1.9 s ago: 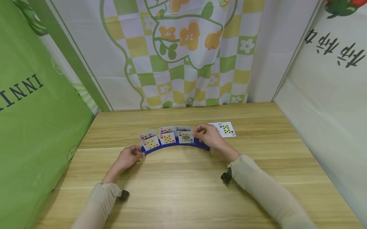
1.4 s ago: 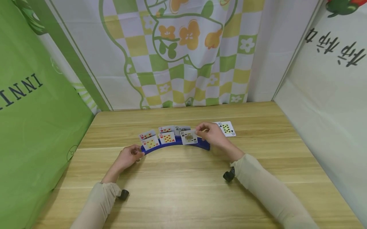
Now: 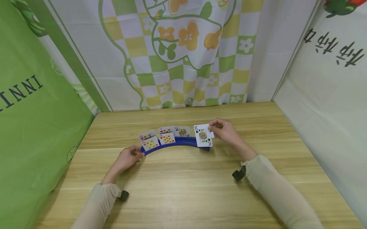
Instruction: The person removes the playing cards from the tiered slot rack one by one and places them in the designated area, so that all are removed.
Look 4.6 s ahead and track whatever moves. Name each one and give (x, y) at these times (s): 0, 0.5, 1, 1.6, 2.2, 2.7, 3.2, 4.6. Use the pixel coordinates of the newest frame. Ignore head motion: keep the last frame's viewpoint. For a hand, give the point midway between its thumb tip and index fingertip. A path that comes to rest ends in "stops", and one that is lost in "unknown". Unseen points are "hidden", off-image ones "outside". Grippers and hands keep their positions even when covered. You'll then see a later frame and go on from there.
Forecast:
king of spades playing card: (203, 135) (208, 132) (213, 129) (219, 126) (225, 125) (228, 125) (231, 126) (232, 129)
right hand: (211, 127) (216, 123) (221, 120) (227, 117) (232, 117) (236, 117) (238, 118) (240, 120)

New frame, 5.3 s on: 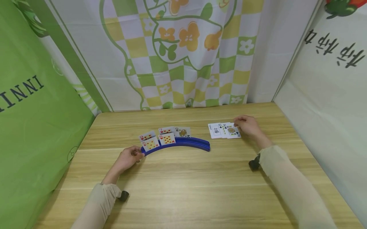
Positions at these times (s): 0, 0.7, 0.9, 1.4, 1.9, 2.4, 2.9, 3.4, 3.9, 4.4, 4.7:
right hand: (237, 120) (232, 120) (231, 120) (227, 122) (221, 123) (217, 125) (213, 126) (209, 127) (205, 129) (202, 129) (200, 129)

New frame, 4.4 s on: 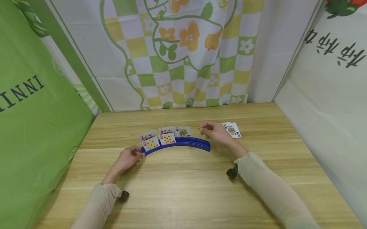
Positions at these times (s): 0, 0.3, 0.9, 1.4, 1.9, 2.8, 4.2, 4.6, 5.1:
queen of clubs playing card: (183, 132) (183, 132) (183, 132) (183, 132) (183, 132) (185, 130) (198, 128) (201, 128) (206, 127)
right hand: (202, 129) (200, 129) (197, 130) (194, 130) (192, 130) (194, 127) (205, 121) (208, 121) (214, 120)

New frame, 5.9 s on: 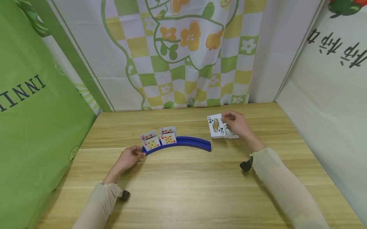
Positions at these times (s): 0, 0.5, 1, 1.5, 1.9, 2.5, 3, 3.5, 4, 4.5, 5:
queen of clubs playing card: (216, 125) (220, 125) (224, 125) (228, 125) (232, 125) (237, 127) (239, 129) stops
right hand: (224, 118) (228, 117) (232, 117) (236, 117) (240, 118) (244, 119) (246, 122) (245, 122) (241, 123) (237, 124) (232, 125)

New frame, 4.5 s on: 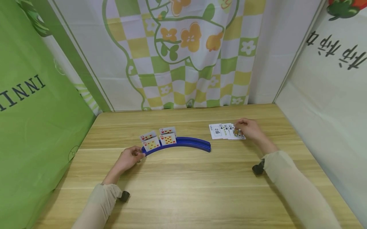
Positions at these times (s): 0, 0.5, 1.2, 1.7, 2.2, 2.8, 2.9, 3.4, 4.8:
right hand: (237, 124) (231, 125) (224, 128) (219, 130) (213, 131) (207, 134) (206, 134) (201, 135) (188, 136)

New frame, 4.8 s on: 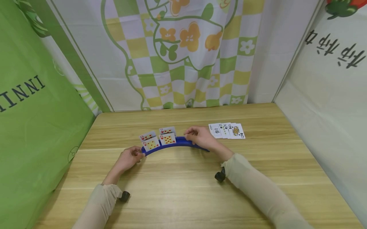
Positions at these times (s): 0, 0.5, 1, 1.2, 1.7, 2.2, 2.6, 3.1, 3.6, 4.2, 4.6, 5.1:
ten of hearts playing card: (167, 139) (167, 139) (167, 139) (167, 139) (168, 139) (168, 140) (169, 139) (172, 139) (177, 139) (183, 138) (189, 136) (195, 135)
right hand: (187, 135) (183, 136) (181, 135) (180, 135) (178, 135) (177, 137) (178, 136) (181, 134) (185, 133) (191, 131) (197, 130) (203, 128)

